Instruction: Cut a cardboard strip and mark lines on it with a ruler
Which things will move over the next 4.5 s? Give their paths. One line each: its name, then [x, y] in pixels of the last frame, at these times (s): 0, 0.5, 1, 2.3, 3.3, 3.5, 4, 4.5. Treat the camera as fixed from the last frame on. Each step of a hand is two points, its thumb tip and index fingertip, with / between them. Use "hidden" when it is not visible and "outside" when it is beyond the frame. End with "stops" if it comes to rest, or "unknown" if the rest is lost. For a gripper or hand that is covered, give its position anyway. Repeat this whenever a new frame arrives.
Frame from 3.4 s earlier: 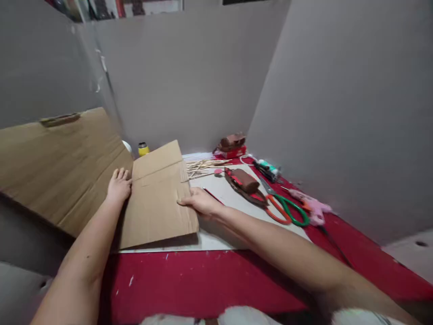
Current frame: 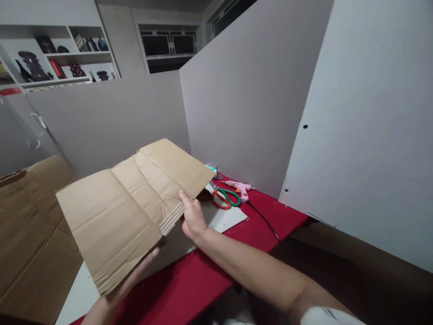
creased brown cardboard sheet: [135, 200] [117, 190] [106, 197] [106, 189] [101, 179] [105, 178] [105, 177] [110, 181]
orange and green scissors: [221, 195] [221, 195] [221, 195] [234, 175] [177, 205] stops
right hand: [179, 191]/[178, 190] [167, 197]/[161, 203] [187, 209]/[182, 209] [226, 184]/[231, 186] [169, 212]/[179, 215] [168, 211]/[179, 216] [170, 213]/[182, 219] [170, 207]/[176, 219]

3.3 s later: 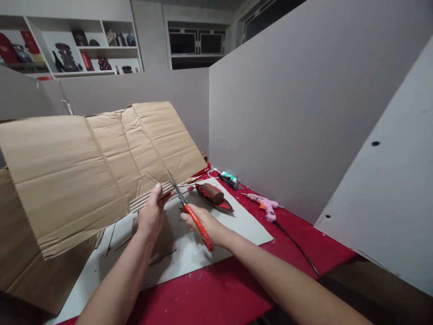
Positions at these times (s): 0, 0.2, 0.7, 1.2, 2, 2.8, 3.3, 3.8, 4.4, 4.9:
creased brown cardboard sheet: [108, 167] [113, 167] [113, 166] [118, 171] [118, 173] hidden hidden [154, 175] [142, 178] [144, 170]
orange and green scissors: [188, 209] [187, 211] [190, 213] [187, 211] [188, 211] [196, 211] [199, 213] [199, 212] [192, 212] [194, 213]
left hand: [161, 182]/[161, 188] [161, 184]/[161, 189] [162, 185]/[163, 190] [166, 188]/[170, 193] [169, 191]/[174, 195] unknown
right hand: [178, 216]/[189, 221] [178, 216]/[188, 222] [180, 217]/[192, 227] [181, 211]/[185, 225] [183, 208]/[185, 225] [187, 211]/[191, 226] [190, 207]/[192, 225] [191, 208]/[193, 225] [185, 210]/[191, 228] [191, 208]/[188, 229]

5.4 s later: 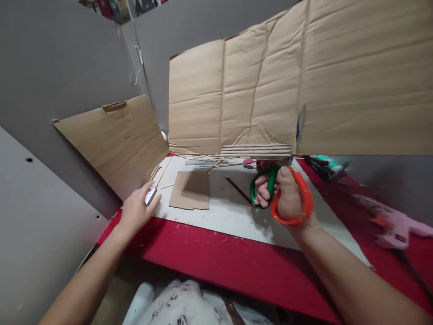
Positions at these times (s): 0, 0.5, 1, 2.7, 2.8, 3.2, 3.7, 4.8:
creased brown cardboard sheet: [277, 90] [263, 99] [264, 103] hidden [205, 109] [181, 82] [190, 78] [203, 96]
orange and green scissors: [288, 173] [279, 179] [279, 180] [260, 172] [258, 174] [244, 181] [265, 173] [262, 168]
left hand: [161, 198]/[155, 185] [149, 204]/[138, 197] [147, 206]/[137, 197] unknown
right hand: [282, 167]/[258, 183] [271, 174]/[253, 188] [271, 172]/[253, 188] [255, 167]/[245, 186] [246, 172]/[251, 186] [245, 178]/[234, 197] [278, 168]/[246, 189] [274, 156]/[243, 187]

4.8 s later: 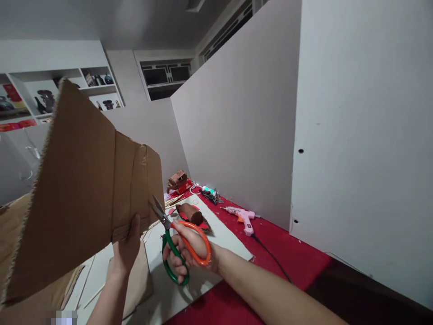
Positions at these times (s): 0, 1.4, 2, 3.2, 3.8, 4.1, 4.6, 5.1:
creased brown cardboard sheet: [108, 190] [100, 194] [96, 204] hidden [124, 212] [119, 216] [115, 226] [103, 259]
orange and green scissors: [170, 230] [170, 234] [172, 235] [175, 231] [174, 237] [170, 245] [175, 240] [170, 243]
left hand: [139, 215]/[137, 218] [138, 216]/[143, 230] [141, 219]/[148, 235] unknown
right hand: [174, 217]/[165, 256] [167, 225]/[165, 255] [165, 230]/[169, 255] [166, 226]/[172, 249] [163, 241]/[181, 251] [164, 254]/[180, 259] [165, 245]/[181, 252] [162, 250]/[179, 262]

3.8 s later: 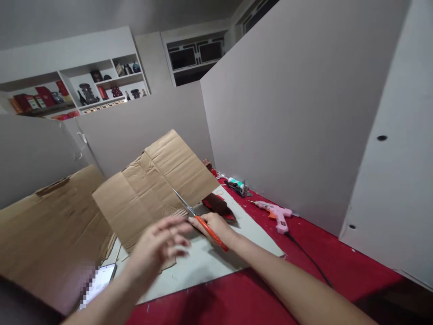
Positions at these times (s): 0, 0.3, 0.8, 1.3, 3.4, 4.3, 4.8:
creased brown cardboard sheet: [152, 191] [149, 194] [146, 202] [137, 227] [164, 270] [150, 225] [140, 196]
orange and green scissors: [198, 219] [194, 226] [198, 222] [194, 224] [199, 268] [271, 274] [232, 314]
left hand: [177, 222]/[177, 213] [124, 163]/[119, 158] [141, 164]/[132, 169] [141, 173]/[133, 175] [173, 200]/[175, 200] unknown
right hand: [187, 222]/[204, 233] [187, 233]/[203, 240] [189, 225]/[204, 234] [186, 228]/[202, 242] [206, 266]/[193, 246] [256, 287]/[236, 281] outside

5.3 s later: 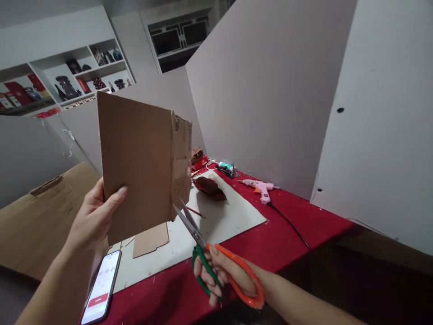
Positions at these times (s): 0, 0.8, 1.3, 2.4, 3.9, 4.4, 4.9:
creased brown cardboard sheet: [145, 164] [155, 164] [141, 180] [133, 207] [139, 221] [144, 224] [150, 227]
orange and green scissors: [206, 249] [180, 239] [179, 228] [186, 241] [196, 240] [196, 221] [191, 221]
left hand: [130, 188]/[127, 176] [131, 182]/[131, 168] [124, 195]/[116, 181] [127, 225]/[127, 216] [127, 226]/[126, 210] unknown
right hand: [209, 245]/[196, 273] [182, 235]/[169, 259] [176, 223]/[172, 243] [181, 236]/[183, 261] [192, 229]/[204, 267] [191, 210]/[199, 250] [188, 217]/[179, 240]

